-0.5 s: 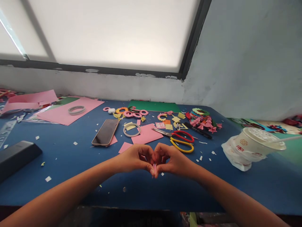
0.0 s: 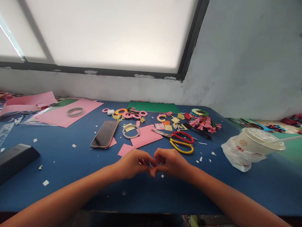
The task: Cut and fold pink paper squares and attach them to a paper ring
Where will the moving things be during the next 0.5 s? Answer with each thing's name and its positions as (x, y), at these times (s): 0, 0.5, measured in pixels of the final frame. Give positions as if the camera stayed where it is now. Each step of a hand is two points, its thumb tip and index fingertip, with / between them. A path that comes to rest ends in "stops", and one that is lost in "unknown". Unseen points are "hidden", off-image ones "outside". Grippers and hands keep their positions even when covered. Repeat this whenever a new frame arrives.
small folded pink paper piece: (153, 167) (152, 154)
left hand: (153, 172)/(157, 168) (154, 156)/(152, 154)
right hand: (150, 175)/(155, 165) (154, 156)/(151, 158)

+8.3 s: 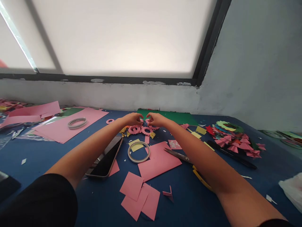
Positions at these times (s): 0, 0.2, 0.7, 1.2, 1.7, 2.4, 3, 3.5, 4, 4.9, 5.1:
pink paper ring: (110, 121) (110, 121) (110, 121) (110, 121) (110, 122) (109, 123) (118, 110) (143, 121) (145, 121) stops
pink paper ring: (134, 130) (134, 130) (138, 130) (139, 129) (141, 129) (141, 129) (141, 129) (141, 129) (141, 128) stops
pink paper ring: (147, 131) (146, 130) (146, 118) (147, 117) (147, 115) (140, 123) (142, 123) (142, 123) (144, 124) stops
pink paper ring: (154, 127) (154, 127) (154, 127) (151, 122) (148, 118) (140, 126) (141, 125) stops
left hand: (141, 124)/(143, 119) (140, 122)/(141, 116) (135, 132)/(140, 124) (138, 133)/(144, 126) (140, 130)/(145, 123) (116, 120)/(115, 118) (123, 113)/(120, 109) (144, 125)/(144, 115) (145, 132)/(149, 122) stops

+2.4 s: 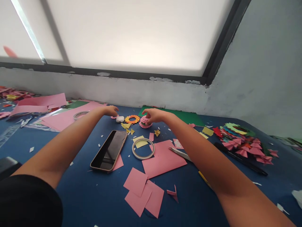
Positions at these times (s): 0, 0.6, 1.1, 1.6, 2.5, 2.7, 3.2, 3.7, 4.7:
pink paper ring: (114, 117) (123, 104) (148, 117) (150, 117) (150, 118) (150, 118) (150, 116) (151, 115) (149, 113)
left hand: (120, 115)/(119, 112) (128, 108)/(125, 104) (150, 121)/(149, 111) (149, 128)/(153, 119) (149, 128)/(153, 120) (149, 126)/(152, 120) (150, 125)/(154, 116) (151, 123)/(153, 113) (151, 105)/(150, 103)
right hand: (147, 125)/(142, 115) (151, 111)/(153, 107) (160, 106)/(163, 112) (166, 101)/(168, 108) (161, 123)/(163, 124) (158, 127)/(159, 127) (160, 130)/(157, 128) (158, 135)/(158, 134) (143, 124)/(141, 124)

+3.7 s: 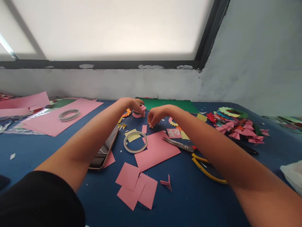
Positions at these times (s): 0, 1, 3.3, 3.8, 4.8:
open pink and yellow paper ring: (174, 122) (174, 122) (174, 122) (175, 120) (160, 180)
left hand: (143, 116)/(145, 105) (140, 97)/(139, 94) unknown
right hand: (150, 128)/(150, 126) (133, 118)/(131, 119) (197, 108)/(196, 114) (180, 116)/(180, 114) (165, 166)/(159, 169)

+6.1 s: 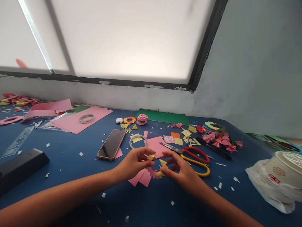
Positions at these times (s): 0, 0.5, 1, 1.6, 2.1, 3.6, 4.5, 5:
small folded pink paper piece: (159, 171) (159, 171) hidden hidden hidden (164, 171) (164, 175) (165, 175)
open pink and yellow paper ring: (156, 166) (163, 158) (161, 162) (157, 168) (154, 176) (160, 178) (161, 183) (160, 184)
left hand: (156, 162)/(155, 154) (151, 151)/(144, 155) (159, 156)/(160, 152) (160, 159)/(159, 158) (159, 161)/(158, 168) (160, 175)/(163, 166) (158, 179)/(162, 175) (163, 179)/(165, 176)
right hand: (162, 165)/(161, 153) (167, 161)/(168, 162) (164, 169)/(165, 169) (166, 166)/(162, 165) (170, 172)/(164, 170) (165, 172)/(165, 170) (164, 175)/(169, 177) (164, 182)/(170, 176)

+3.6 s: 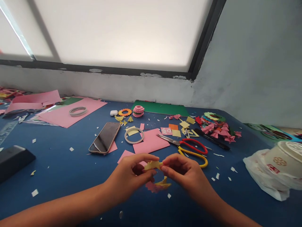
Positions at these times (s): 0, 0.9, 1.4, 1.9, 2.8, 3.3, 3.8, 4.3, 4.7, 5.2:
small folded pink paper piece: (160, 166) (160, 170) (161, 171) (161, 170) (163, 171) (152, 152) (145, 146) (148, 152) (153, 162) (160, 172)
open pink and yellow paper ring: (155, 177) (155, 182) (154, 184) (154, 184) (156, 186) (145, 160) (138, 154) (141, 160) (146, 171) (151, 184)
metal drawing compass with blue top: (193, 132) (193, 132) (193, 132) (193, 132) (193, 132) (193, 132) (190, 128) (186, 125) (185, 128) (223, 173)
left hand: (155, 171)/(159, 162) (153, 175)/(158, 171) (158, 176)/(160, 173) (156, 174)/(163, 167) (158, 177)/(164, 168) (148, 152)/(147, 144) (143, 144)/(142, 137) (147, 152)/(146, 146) (152, 161)/(150, 154) (156, 171)/(155, 162)
right hand: (161, 168)/(160, 166) (160, 172)/(165, 173) (160, 180)/(166, 172) (162, 172)/(164, 170) (163, 172)/(168, 173) (185, 146)/(183, 147) (191, 134)/(192, 138) (188, 132)/(191, 133) (174, 137)/(172, 129) (208, 167)/(192, 177)

